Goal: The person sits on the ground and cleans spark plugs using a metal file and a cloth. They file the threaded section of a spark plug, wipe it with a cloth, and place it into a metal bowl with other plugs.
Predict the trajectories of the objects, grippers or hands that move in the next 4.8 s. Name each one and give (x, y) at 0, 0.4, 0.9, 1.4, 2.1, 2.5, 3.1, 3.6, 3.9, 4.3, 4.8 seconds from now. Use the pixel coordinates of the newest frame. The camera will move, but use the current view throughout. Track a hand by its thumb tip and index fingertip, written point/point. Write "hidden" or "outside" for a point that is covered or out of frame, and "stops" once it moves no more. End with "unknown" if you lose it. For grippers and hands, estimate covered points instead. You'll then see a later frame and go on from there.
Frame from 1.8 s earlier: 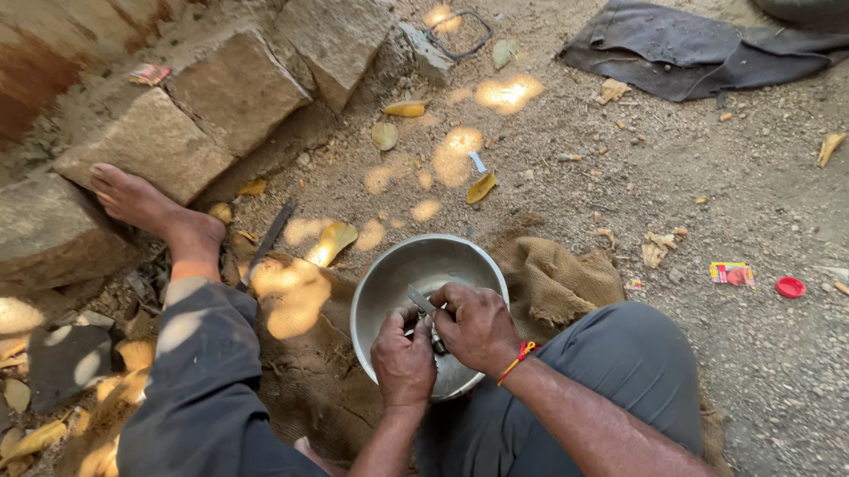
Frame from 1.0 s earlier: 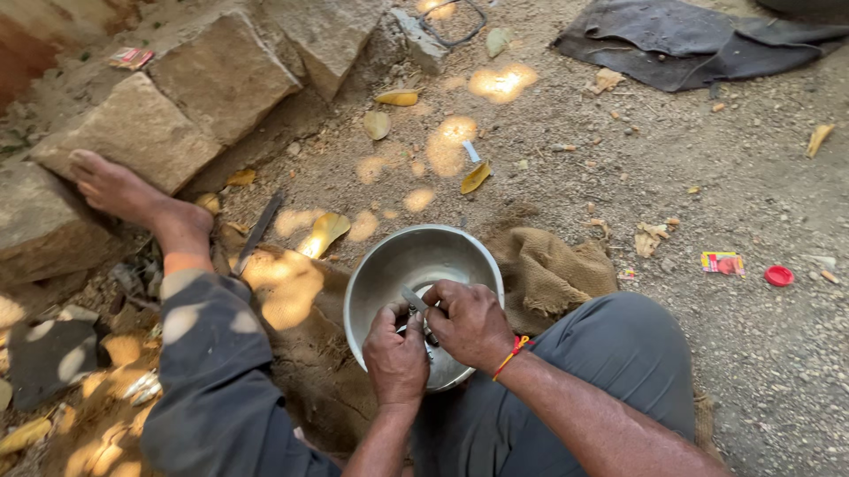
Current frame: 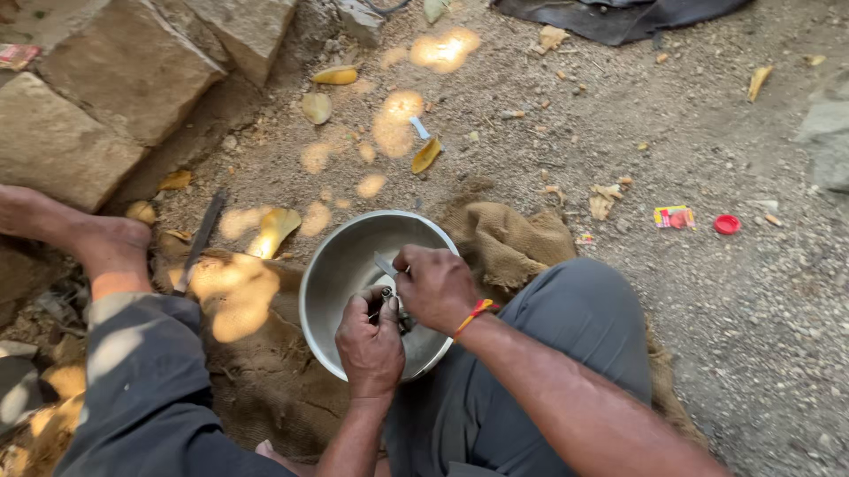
flat metal file: (386, 266) (384, 258) (374, 271) (364, 282) (357, 290) (356, 293) (363, 292) stops
spark plug: (383, 297) (369, 290) (371, 291) (374, 299) (367, 302) stops
left hand: (392, 300)/(384, 295) (370, 292)/(372, 279) (377, 290)/(370, 283) (384, 292)/(379, 285) (380, 291)/(384, 287) (383, 292)/(385, 293) (379, 292)/(374, 291) stops
right hand: (400, 272)/(401, 265) (391, 263)/(390, 259) (389, 285)/(383, 273) (385, 288)/(388, 280) (385, 283)/(378, 278) (385, 280)/(377, 280) (389, 280)/(380, 277) stops

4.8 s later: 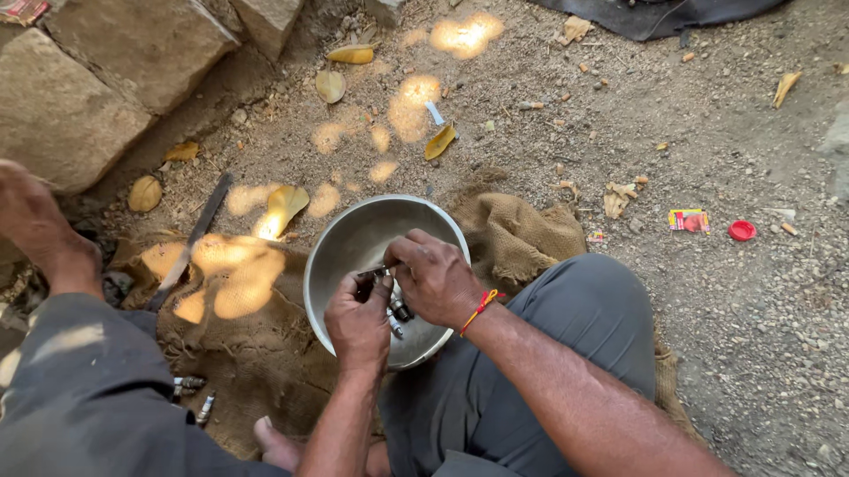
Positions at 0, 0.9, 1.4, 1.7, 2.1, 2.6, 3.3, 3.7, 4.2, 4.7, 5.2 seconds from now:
flat metal file: (373, 273) (386, 257) (372, 271) (382, 243) (368, 257) (376, 245) (382, 243) (380, 244) (377, 240) (382, 241) (388, 238)
spark plug: (373, 281) (377, 271) (377, 280) (381, 277) (379, 273) (376, 279) (376, 279) (375, 278) (376, 271) (385, 272) (404, 273)
left hand: (388, 275)/(384, 274) (387, 268)/(380, 263) (391, 275)/(391, 267) (396, 275)/(390, 267) (389, 275)/(379, 273) (393, 276)/(381, 279) (389, 276)/(371, 277) (388, 272)/(370, 275) (391, 266)/(377, 268) (401, 268)/(386, 254) (76, 230)/(34, 229)
right hand: (401, 266)/(394, 260) (409, 251)/(405, 247) (403, 263)/(396, 261) (408, 245)/(403, 241) (394, 259)/(392, 254) (403, 247)/(399, 244) (402, 250)/(405, 246) (401, 252)/(402, 247) (393, 253)/(397, 254) (397, 249)/(395, 260) (400, 244)/(395, 253)

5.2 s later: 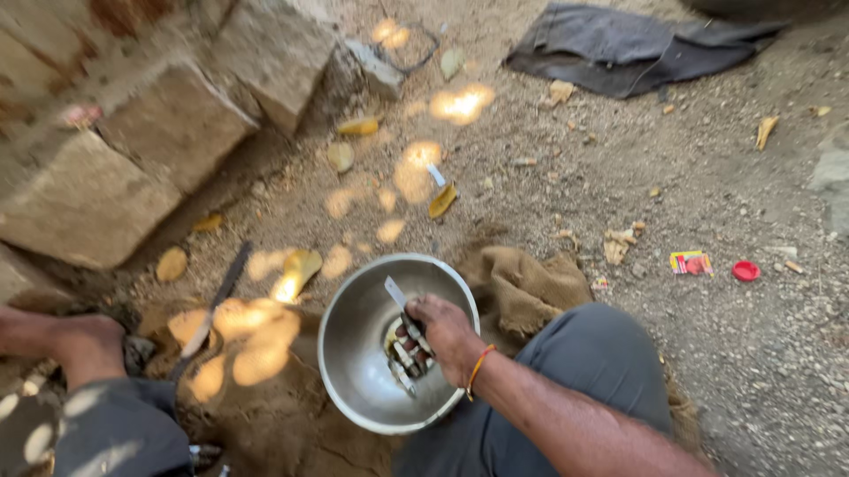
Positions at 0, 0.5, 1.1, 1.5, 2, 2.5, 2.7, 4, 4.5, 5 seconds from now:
flat metal file: (399, 298) (397, 301) (397, 301) (406, 239) (418, 262) (398, 295) (401, 300) (373, 326) (371, 330) (367, 333)
spark plug: (417, 333) (413, 332) (414, 333) (419, 273) (417, 296) (389, 328) (386, 332) (375, 344) stops
left hand: (118, 308)/(82, 309) (57, 289)/outside (13, 274)/outside (335, 327)/(326, 294) (410, 298)/(401, 285) (392, 315)/(407, 310) (392, 332)/(401, 317) (384, 350)/(375, 335) (379, 345)/(376, 330) (375, 349)/(377, 335)
right hand: (412, 303)/(407, 313) (410, 306)/(405, 314) (410, 308)/(406, 316) (421, 250)/(419, 260) (426, 266)/(424, 271) (410, 301)/(407, 303) (410, 304)/(411, 305) (391, 324)/(392, 319) (390, 329)/(385, 324) (388, 334)/(386, 327)

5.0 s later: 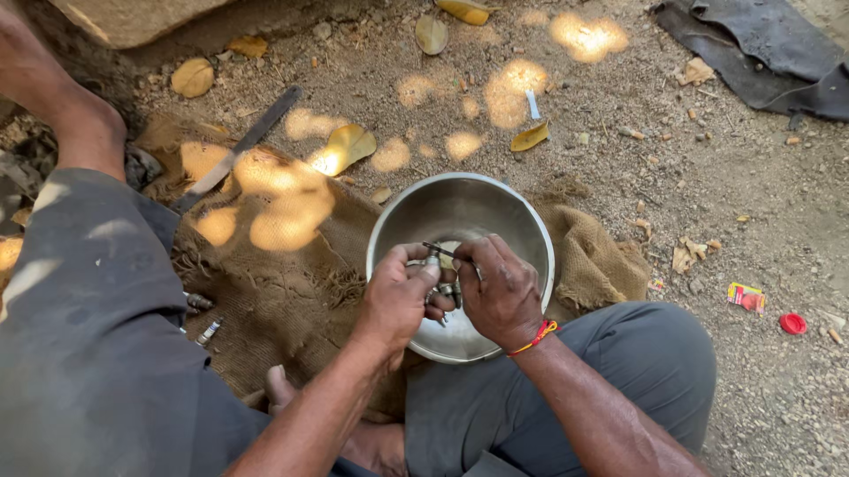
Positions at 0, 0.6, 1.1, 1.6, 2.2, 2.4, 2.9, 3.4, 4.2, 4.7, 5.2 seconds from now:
flat metal file: (442, 250) (445, 252) (441, 251) (441, 250) (455, 245) (439, 250) (450, 245) (440, 259) (444, 254) (446, 246) (460, 240)
left hand: (435, 269)/(434, 255) (415, 261)/(426, 253) (430, 268)/(434, 254) (435, 270)/(442, 255) (414, 257)/(425, 245) (426, 267)/(438, 256) (418, 256)/(430, 251) (412, 258)/(424, 249) (430, 260)/(438, 262) (427, 258)/(432, 258) (418, 249)/(431, 259)
right hand: (463, 260)/(466, 252) (465, 258)/(465, 254) (461, 262)/(463, 259) (461, 260)/(465, 255) (465, 260)/(471, 256) (459, 261)/(461, 255) (463, 262)/(462, 257) (458, 271)/(459, 268) (460, 266)/(458, 261) (461, 261)/(460, 252) (468, 256)/(472, 251)

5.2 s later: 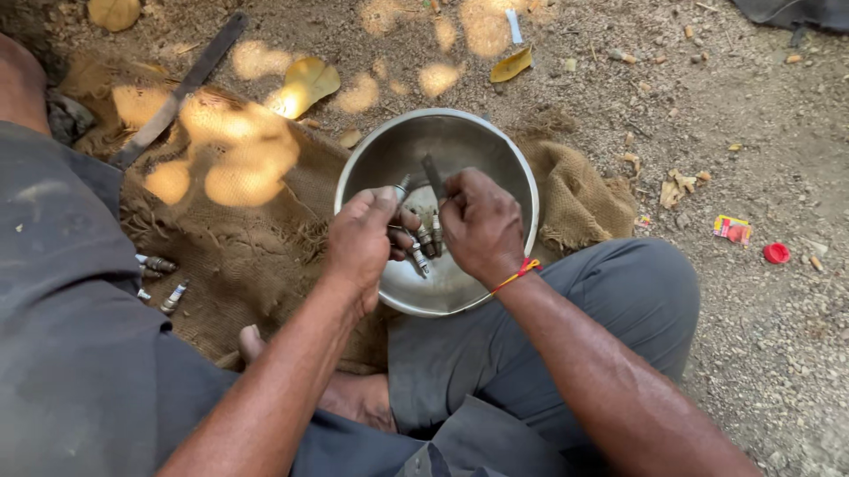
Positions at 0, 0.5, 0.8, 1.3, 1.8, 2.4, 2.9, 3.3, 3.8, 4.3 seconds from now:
flat metal file: (435, 179) (415, 192) (426, 179) (487, 147) (497, 135) (412, 172) (423, 168) (422, 162) (538, 153) hidden
spark plug: (399, 193) (393, 200) (397, 207) (354, 180) (349, 135) (407, 198) (407, 200) (413, 197) (384, 190) (382, 188)
steel bowl: (436, 212) (436, 212) (436, 212) (430, 204) (429, 177) stops
left hand: (389, 192)/(406, 203) (387, 194)/(406, 199) (390, 199)/(404, 194) (358, 183)/(359, 180) (348, 135)/(359, 131) (398, 190)/(416, 196) (394, 188)/(414, 200) (400, 191)/(416, 203) (371, 181)/(386, 189) (374, 182)/(387, 187)
right hand: (445, 197)/(448, 191) (436, 206)/(434, 196) (443, 198)/(447, 191) (493, 170)/(502, 167) (493, 149)/(500, 145) (436, 188)/(436, 178) (452, 181)/(451, 172) (450, 179)/(452, 171) (557, 162)/(559, 154) (539, 169)/(544, 166)

